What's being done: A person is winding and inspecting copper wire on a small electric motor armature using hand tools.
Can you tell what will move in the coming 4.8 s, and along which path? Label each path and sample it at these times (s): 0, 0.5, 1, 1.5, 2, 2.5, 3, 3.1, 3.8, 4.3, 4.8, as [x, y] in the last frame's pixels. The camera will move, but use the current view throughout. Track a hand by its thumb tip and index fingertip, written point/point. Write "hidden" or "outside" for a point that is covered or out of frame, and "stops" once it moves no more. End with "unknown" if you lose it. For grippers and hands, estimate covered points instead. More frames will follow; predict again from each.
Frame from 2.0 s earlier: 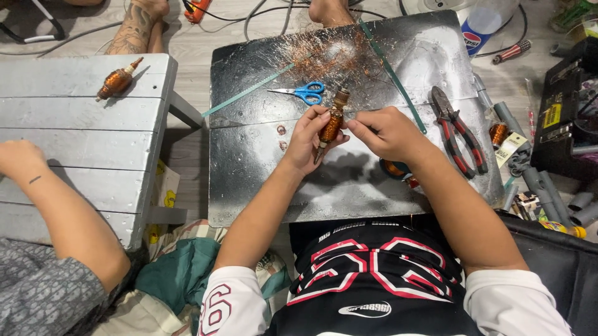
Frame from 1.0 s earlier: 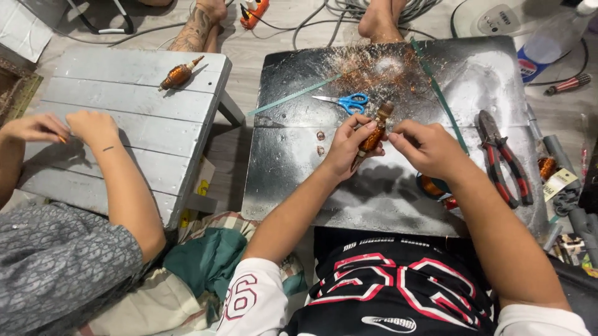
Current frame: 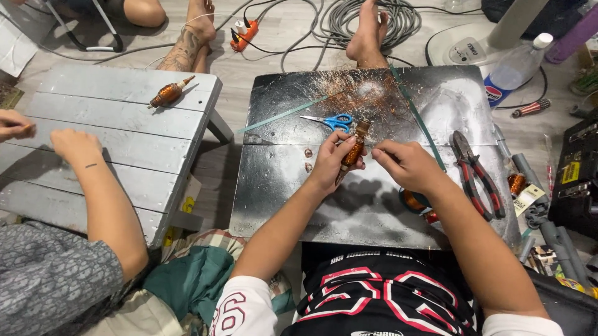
left hand: [351, 138]/[348, 140] [348, 134]/[346, 137] [347, 134]/[345, 136] [342, 134]/[342, 135] [343, 134]/[343, 135] [341, 134]/[343, 133] [341, 129]/[353, 136] [339, 129]/[356, 138] [343, 131]/[358, 138] [345, 131]/[351, 137] [347, 129]/[369, 140]

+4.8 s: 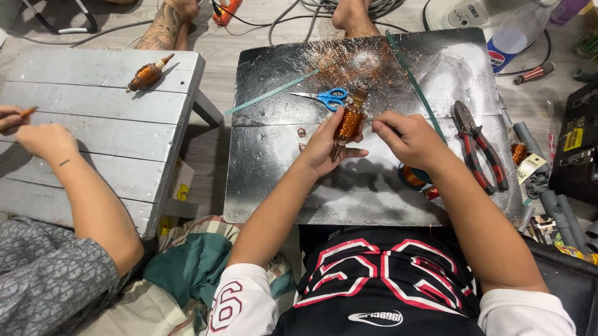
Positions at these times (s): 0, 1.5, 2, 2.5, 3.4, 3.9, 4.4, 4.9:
left hand: [340, 107]/[364, 117] [340, 110]/[353, 115] [343, 115]/[348, 118] [339, 111]/[353, 117] [332, 112]/[342, 117] [337, 116]/[351, 118] [340, 114]/[360, 121] [329, 105]/[348, 114]

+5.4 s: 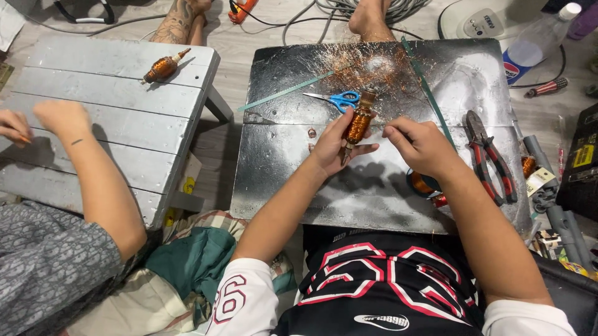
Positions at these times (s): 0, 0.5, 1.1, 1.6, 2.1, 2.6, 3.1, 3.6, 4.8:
left hand: [350, 107]/[368, 117] [343, 104]/[362, 118] [343, 106]/[369, 122] [360, 118]/[358, 120] [353, 114]/[359, 118] [353, 112]/[351, 113] [354, 113]/[348, 115] [353, 113]/[359, 111] [349, 108]/[368, 120]

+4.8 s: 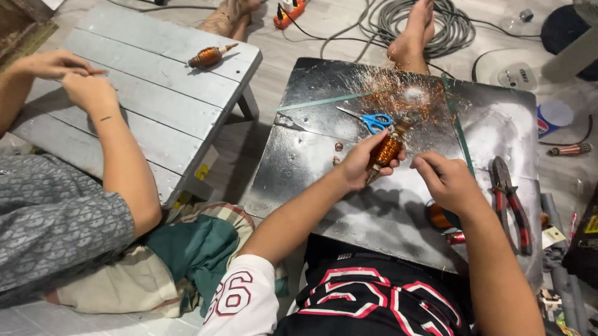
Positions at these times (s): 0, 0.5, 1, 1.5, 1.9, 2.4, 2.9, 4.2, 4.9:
left hand: [386, 126]/[401, 142] [380, 124]/[394, 136] [387, 130]/[398, 136] [389, 134]/[399, 142] [391, 135]/[403, 142] [391, 137]/[399, 143] [389, 138]/[398, 144] [394, 145]/[388, 145] [391, 146]/[404, 145]
right hand: [419, 159]/[412, 167] [422, 157]/[415, 162] [426, 158]/[418, 147] [427, 164]/[411, 146] [430, 165]/[413, 148] [431, 164]/[415, 146] [427, 167]/[412, 150] [428, 164]/[413, 149] [432, 176]/[418, 150]

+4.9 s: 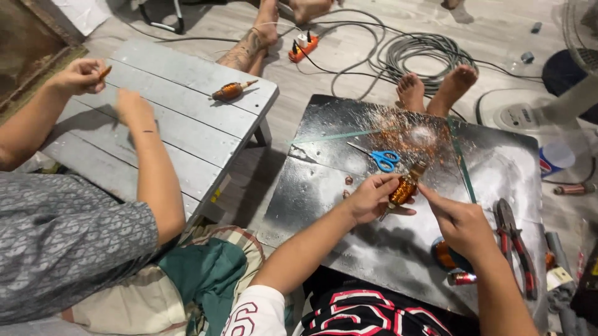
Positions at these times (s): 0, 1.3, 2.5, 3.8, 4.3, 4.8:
copper-wound motor armature: [404, 190] [410, 189] [431, 203] [437, 206] [434, 207] [432, 211]
left hand: [397, 181]/[410, 181] [400, 178]/[408, 179] [423, 187]/[421, 197] unknown
right hand: [437, 213]/[424, 187] [439, 193]/[432, 179] [441, 216]/[437, 206] [451, 199]/[432, 205] [448, 196]/[426, 202] [445, 201]/[433, 210]

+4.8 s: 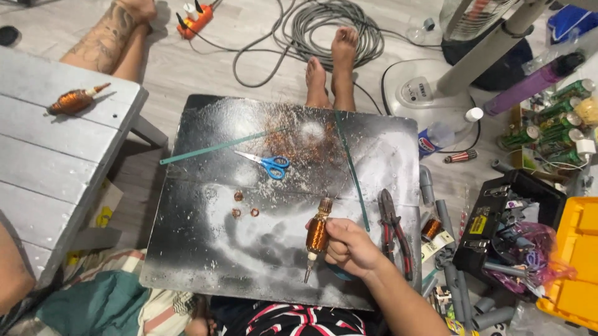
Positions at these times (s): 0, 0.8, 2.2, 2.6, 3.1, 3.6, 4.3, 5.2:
copper-wound motor armature: [317, 234] [321, 223] [320, 232] [316, 235] [322, 228] [317, 209] [287, 185] [290, 187]
left hand: [197, 296]/[211, 316] [200, 294]/[208, 304] [218, 286]/[215, 275] [222, 292]/[218, 283] [229, 328]/[219, 329] [324, 226]/[322, 185] [275, 184]/[288, 167] [277, 179]/[293, 177]
right hand: [329, 222]/[317, 234] [334, 211]/[310, 217] [338, 219]/[351, 254] [332, 221]/[346, 253] [339, 218]/[329, 228] [326, 201]/[333, 226] [313, 208]/[305, 215] [314, 209]/[310, 219]

